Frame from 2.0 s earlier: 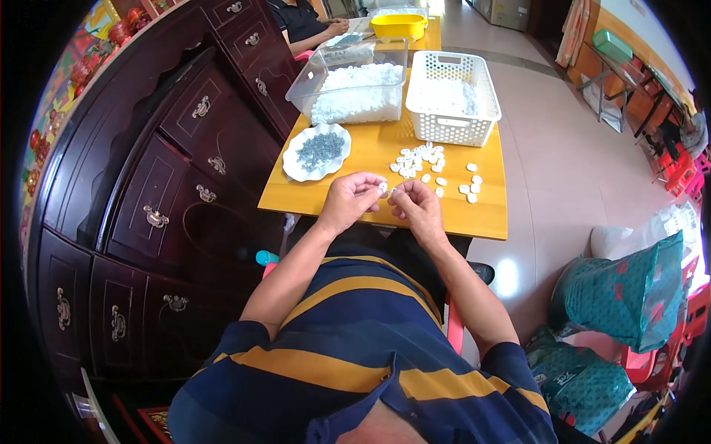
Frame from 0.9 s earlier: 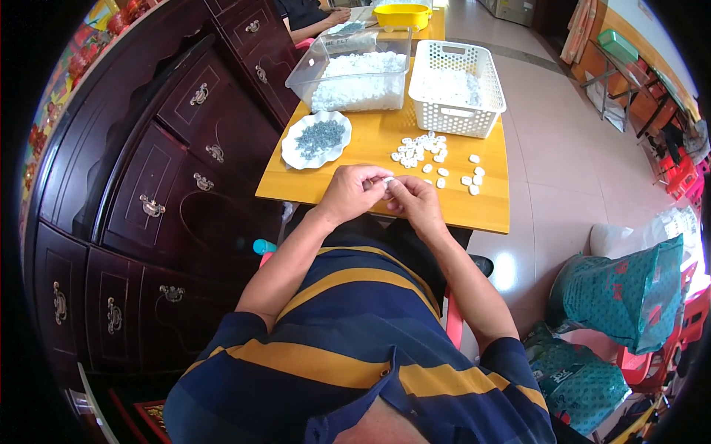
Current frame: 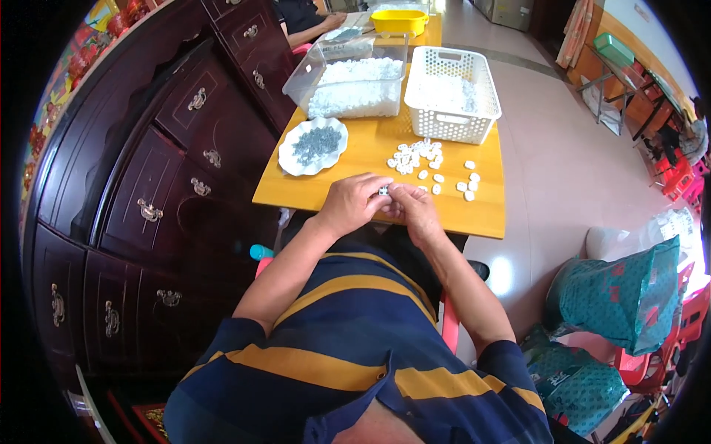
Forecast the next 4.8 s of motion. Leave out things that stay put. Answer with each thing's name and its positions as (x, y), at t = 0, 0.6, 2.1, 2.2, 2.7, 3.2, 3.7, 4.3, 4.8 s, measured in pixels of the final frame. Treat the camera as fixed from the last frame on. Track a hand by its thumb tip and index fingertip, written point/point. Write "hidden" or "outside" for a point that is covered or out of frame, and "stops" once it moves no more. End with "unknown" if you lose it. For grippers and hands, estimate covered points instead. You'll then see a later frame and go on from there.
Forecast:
white oval two-hole cord lock shell: (383, 190) (380, 193) (380, 195) (382, 193) (411, 197) (440, 201) (467, 208) (476, 201) (476, 196)
left hand: (385, 199)/(388, 184) (384, 199)/(385, 186) (390, 197)/(391, 184) (390, 197)/(390, 186) (394, 205)/(389, 200) (391, 208)/(396, 194) (373, 200)/(371, 198) (377, 178)/(380, 167) (386, 174)/(385, 169)
right hand: (392, 188)/(384, 197) (389, 187)/(379, 200) (389, 187)/(386, 198) (390, 188)/(387, 199) (397, 199)/(393, 207) (445, 204)/(440, 208) (472, 212)/(476, 217) (475, 209)/(481, 204) (434, 213)/(436, 205)

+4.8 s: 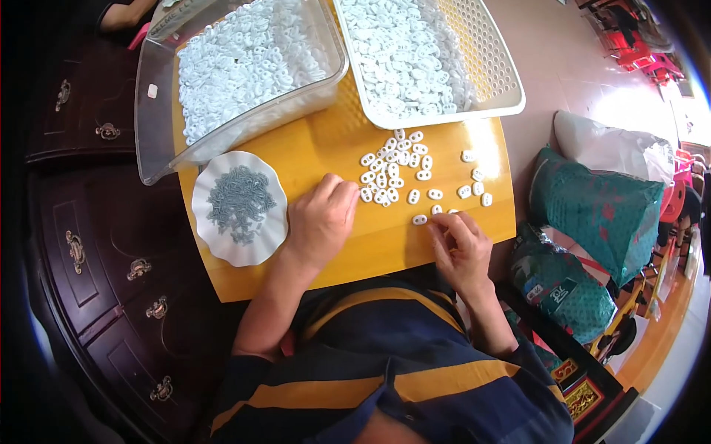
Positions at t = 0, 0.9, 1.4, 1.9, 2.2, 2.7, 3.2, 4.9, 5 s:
small white cord lock plunger: hidden hidden hidden (394, 218) (385, 224) (372, 232) (370, 232) (363, 238) (373, 239)
left hand: (354, 194)/(352, 191) (344, 251)/(344, 248) (352, 252)/(351, 250) (348, 248)/(347, 245) (334, 241)/(335, 230) (305, 250)/(294, 224) (311, 251)/(307, 241) (355, 242)/(353, 224) (364, 243)/(363, 225)
right hand: (436, 229)/(438, 221) (389, 203)/(391, 193) (393, 200)/(402, 197) (396, 219)/(401, 216) (379, 233)/(377, 230) (374, 236)/(371, 229) (376, 232)/(372, 234) (368, 241)/(361, 234) (376, 243)/(370, 235)

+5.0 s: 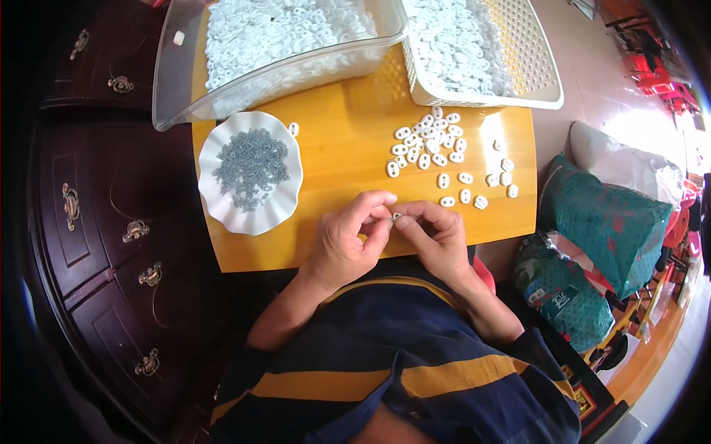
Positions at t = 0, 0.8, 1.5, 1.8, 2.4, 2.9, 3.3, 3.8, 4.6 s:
small white cord lock plunger: (397, 216) (501, 225) (437, 213) (424, 214) (436, 208) (434, 212) (419, 215) (415, 216) (414, 218)
white oval two-hole cord lock shell: (447, 202) (451, 200) (420, 207) (410, 209) (399, 204) (403, 207) (400, 208) (404, 208) (406, 213)
tiny metal spring: (392, 216) (414, 212) (433, 208) (419, 210) (432, 204) (428, 208) (414, 211) (410, 213) hidden
left hand: (388, 219)/(392, 198) (448, 206)/(448, 197) (416, 210)/(423, 195) (407, 216)/(414, 196) (396, 212)/(399, 199) (401, 208)/(404, 200) (397, 212)/(403, 196) (401, 218)/(405, 196) (404, 220)/(408, 200)
right hand: (400, 221)/(394, 212) (506, 227)/(503, 221) (446, 214)/(441, 209) (432, 216)/(426, 209) (443, 209)/(437, 206) (440, 213)/(435, 208) (426, 217)/(422, 210) (418, 219)/(415, 212) (420, 220)/(416, 214)

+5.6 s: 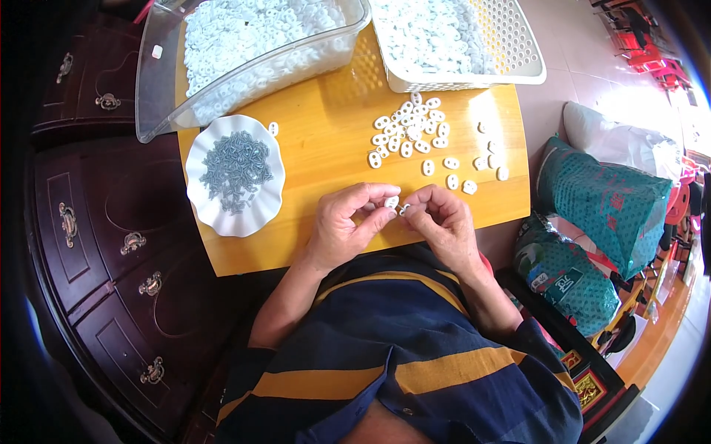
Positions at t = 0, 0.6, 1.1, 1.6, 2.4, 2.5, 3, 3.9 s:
white oval two-hole cord lock shell: (391, 203) (392, 203) (390, 200) (393, 202) (376, 189) (370, 186) (383, 180) (383, 180)
left hand: (391, 210)/(395, 191) (391, 211)/(394, 191) (390, 209)/(393, 190) (392, 208)/(396, 191) (377, 196)/(380, 182) (369, 195)/(374, 177) (397, 211)/(399, 200) (393, 207)/(388, 205)

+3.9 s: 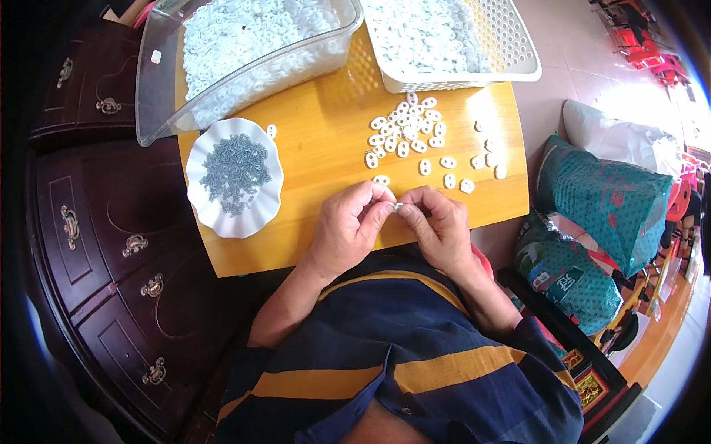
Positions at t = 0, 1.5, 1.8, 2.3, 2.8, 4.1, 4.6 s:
small white cord lock plunger: (398, 206) (413, 194) (408, 194) (400, 197) (399, 199) (410, 198) (419, 197)
white oval two-hole cord lock shell: (381, 180) (384, 179) (372, 181) (382, 193) (387, 192) (362, 179) (360, 175)
tiny metal spring: (394, 204) (406, 190) (401, 190) (394, 194) hidden (388, 187) (392, 196)
left hand: (390, 207)/(386, 205) (382, 186)/(384, 172) (375, 185)/(375, 173) (383, 201)/(387, 182) (387, 202)/(389, 180) (364, 183)/(361, 174) (386, 194)/(387, 189)
right hand: (402, 205)/(406, 207) (418, 196)/(416, 198) (414, 195)/(412, 197) (406, 196)/(405, 200) (407, 197)/(405, 201) (416, 198)/(413, 201) (427, 197)/(424, 200)

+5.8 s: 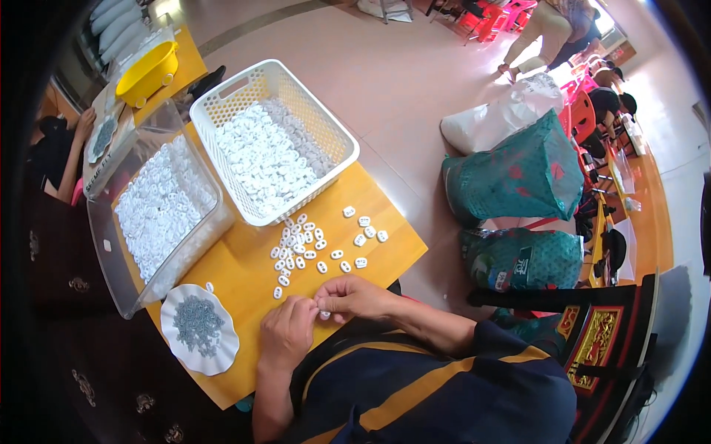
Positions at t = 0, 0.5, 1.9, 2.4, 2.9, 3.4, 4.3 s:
left hand: (315, 307)/(310, 307) (305, 303)/(303, 302) (303, 302)/(302, 302) (303, 303)/(303, 303) (283, 298)/(273, 284) (284, 294)/(276, 293) (270, 299)/(272, 288)
right hand: (319, 302)/(317, 311) (310, 298)/(308, 305) (317, 298)/(317, 294) (316, 302)/(317, 297) (318, 294)/(315, 289) (320, 291)/(318, 291) (310, 292)/(309, 292)

